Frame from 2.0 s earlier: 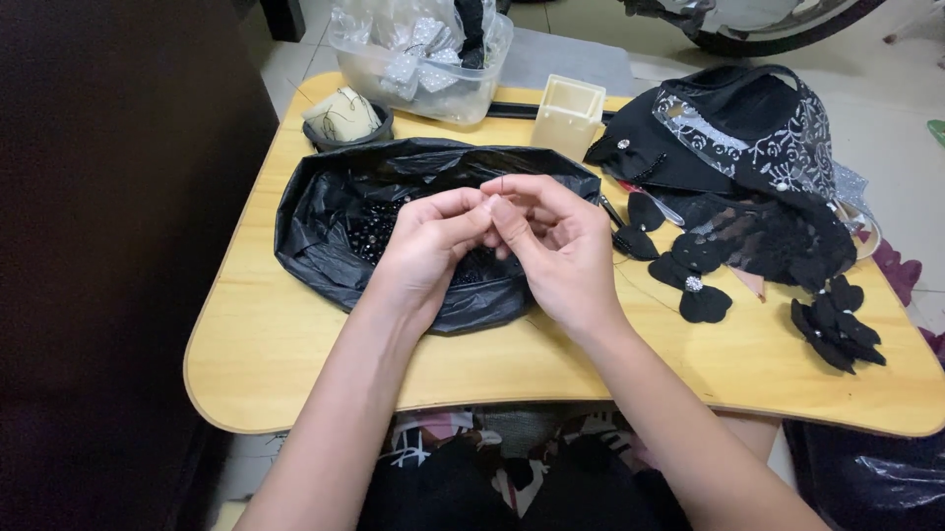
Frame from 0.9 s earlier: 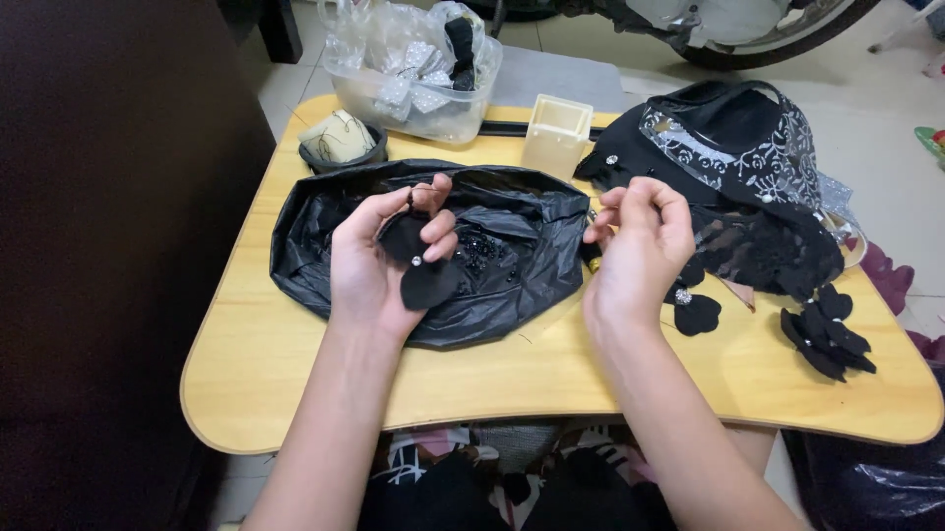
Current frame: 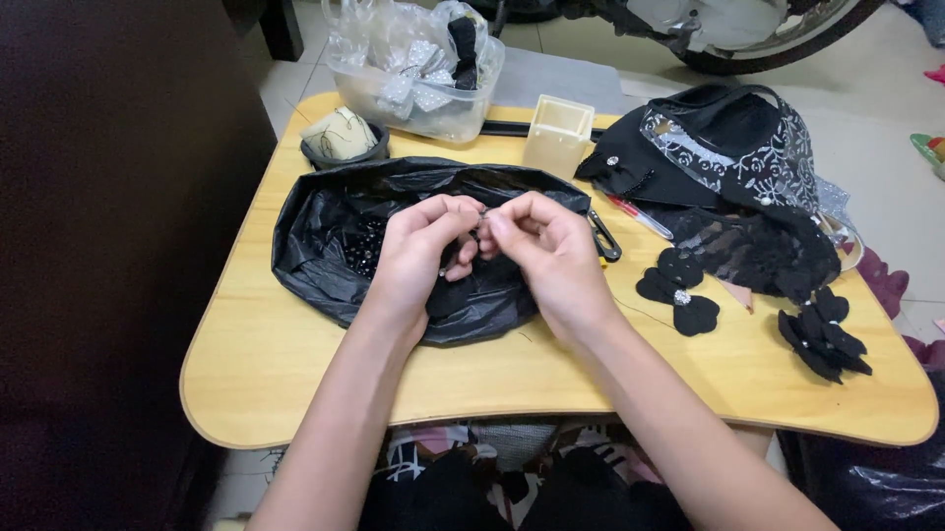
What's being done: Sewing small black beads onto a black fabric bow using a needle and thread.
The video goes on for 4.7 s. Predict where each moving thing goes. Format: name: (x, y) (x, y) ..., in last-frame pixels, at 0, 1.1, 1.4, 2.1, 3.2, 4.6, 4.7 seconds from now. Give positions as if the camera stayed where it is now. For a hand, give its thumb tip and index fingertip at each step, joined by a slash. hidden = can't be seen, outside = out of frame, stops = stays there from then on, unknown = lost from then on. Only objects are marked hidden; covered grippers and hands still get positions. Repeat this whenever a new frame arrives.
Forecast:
black fabric bow with rhinestone: (444, 274) (495, 224) (490, 209) (498, 209) (500, 207) (507, 210) (507, 211)
sewing needle with black thread: (486, 214) hidden hidden hidden (560, 229) hidden hidden
left hand: (474, 215)/(484, 216) (469, 210)/(471, 233) (463, 211)/(472, 217) (487, 222)/(500, 237) (500, 235)/(502, 229) (520, 242)/(519, 244) (516, 245)/(518, 247)
right hand: (494, 214)/(490, 223) (491, 258)/(472, 260) (513, 239)/(506, 232) (521, 230)/(511, 235) (523, 246)/(519, 232) (534, 240)/(531, 229) (534, 241)/(532, 228)

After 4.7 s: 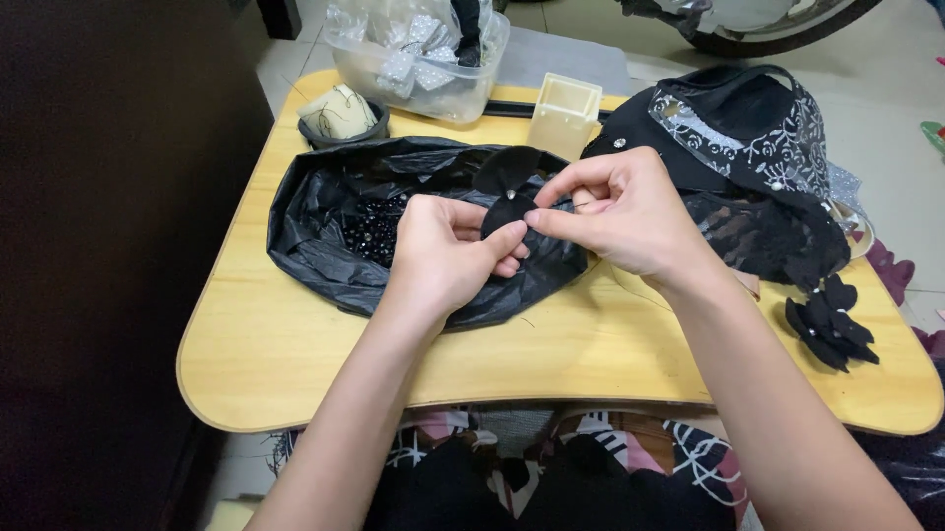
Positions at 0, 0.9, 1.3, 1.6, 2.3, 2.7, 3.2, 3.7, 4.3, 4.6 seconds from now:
black fabric bow with rhinestone: (511, 193) (392, 168) (396, 152) (424, 163) (433, 163) (435, 164) (438, 167) (424, 159) (401, 164) (431, 163)
sewing needle with black thread: hidden hidden (576, 158) (476, 192) (477, 198) (476, 200) hidden hidden hidden hidden
left hand: (520, 229)/(522, 231) (403, 197)/(407, 207) (426, 177)/(430, 185) (464, 180)/(461, 186) (472, 182)/(469, 186) (469, 185)/(469, 188) (462, 191)/(462, 188) (465, 183)/(473, 186) (423, 180)/(443, 178) (447, 187)/(469, 196)
right hand: (538, 225)/(537, 211) (620, 148)/(621, 154) (576, 189)/(575, 197) (486, 204)/(480, 211) (489, 200)/(478, 210) (491, 203)/(477, 211) (476, 198)/(467, 213) (546, 140)/(528, 170) (622, 150)/(626, 153) (648, 119)/(632, 139)

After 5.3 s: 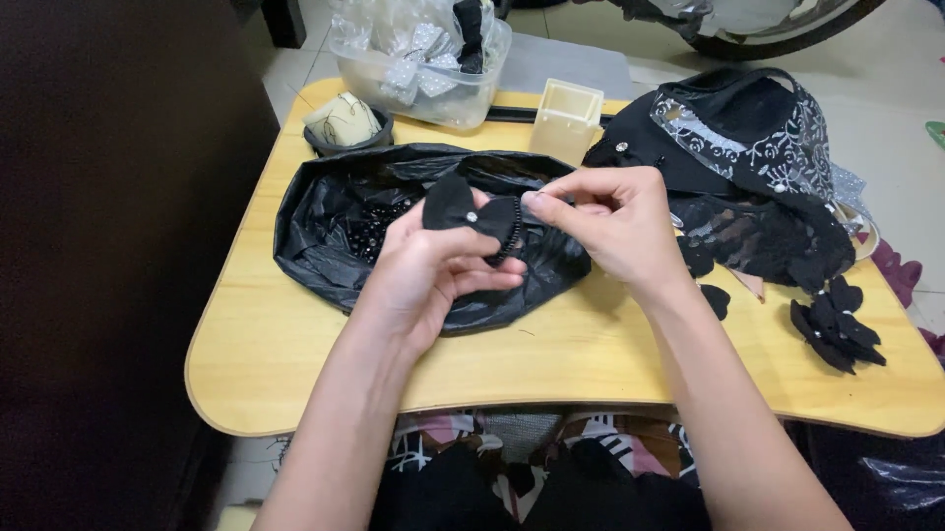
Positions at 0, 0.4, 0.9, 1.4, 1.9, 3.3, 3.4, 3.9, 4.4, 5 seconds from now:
black fabric bow with rhinestone: (472, 217) (498, 250) (500, 243) (502, 240) (505, 254) (481, 232) (481, 233) (485, 234) (471, 219) (473, 230)
sewing needle with black thread: hidden (541, 187) (546, 184) (542, 192) (571, 192) (534, 217) (532, 219) (535, 220) (526, 199) hidden
left hand: (502, 243)/(496, 212) (537, 257)/(538, 251) (542, 232)/(549, 242) (544, 238)/(539, 230) (552, 247)/(545, 250) (527, 217)/(523, 228) (527, 218)/(524, 228) (529, 216)/(526, 222) (509, 198)/(510, 204) (517, 219)/(509, 224)
right hand: (530, 208)/(534, 203) (525, 187)/(530, 183) (525, 182)/(535, 177) (529, 182)/(535, 180) (542, 174)/(547, 168) (541, 207)/(542, 207) (542, 208)/(540, 210) (526, 218)/(531, 211) (529, 202)/(539, 179) (514, 210)/(512, 213)

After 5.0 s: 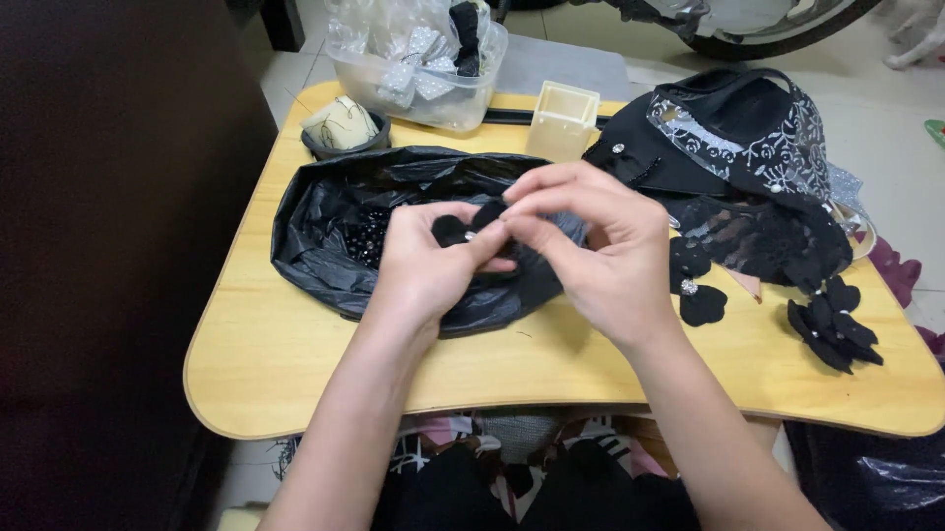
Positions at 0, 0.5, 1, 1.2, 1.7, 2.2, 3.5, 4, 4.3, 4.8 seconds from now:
black fabric bow with rhinestone: (470, 233) (437, 221) (445, 226) (445, 227) (447, 227) (447, 228) (451, 225) (453, 227) (458, 228) (493, 228)
sewing needle with black thread: hidden hidden (499, 225) (495, 225) (494, 230) (498, 232) (499, 226) (498, 227) (500, 225) (566, 201)
left hand: (513, 222)/(506, 227) (467, 206)/(463, 202) (472, 203)/(479, 214) (472, 202)/(482, 215) (473, 204)/(482, 219) (475, 204)/(484, 217) (470, 201)/(486, 214) (470, 202)/(487, 216) (480, 205)/(496, 217) (520, 234)/(502, 210)
right hand: (510, 214)/(508, 217) (524, 207)/(523, 219) (520, 236)/(510, 233) (517, 238)/(507, 234) (515, 241)/(501, 236) (515, 241)/(504, 238) (518, 237)/(506, 237) (516, 238)/(504, 238) (512, 231)/(510, 233) (525, 207)/(520, 204)

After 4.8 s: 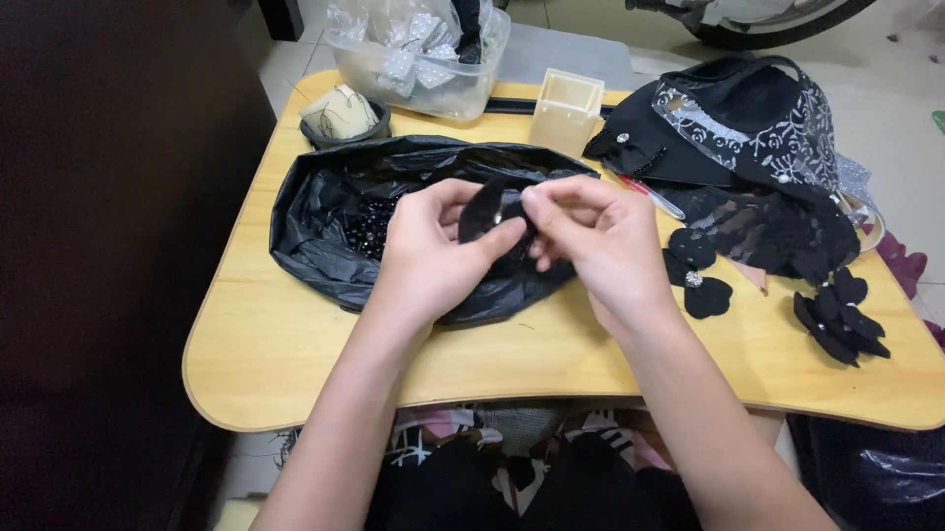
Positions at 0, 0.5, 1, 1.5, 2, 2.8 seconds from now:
black fabric bow with rhinestone: (496, 218) (495, 208) (497, 210) (500, 208) (496, 224) (504, 195)
sewing needle with black thread: (571, 191) (635, 167) (595, 181) (551, 196) (605, 196) hidden
left hand: (524, 225)/(505, 200) (481, 239)/(490, 246) (479, 250)/(493, 257) (530, 243)/(523, 255) (500, 262)/(504, 266) (511, 217)/(515, 247)
right hand: (529, 197)/(524, 194) (669, 132)/(653, 145) (638, 124)/(618, 159) (522, 221)/(523, 223) (619, 162)/(601, 169) (527, 215)/(527, 217)

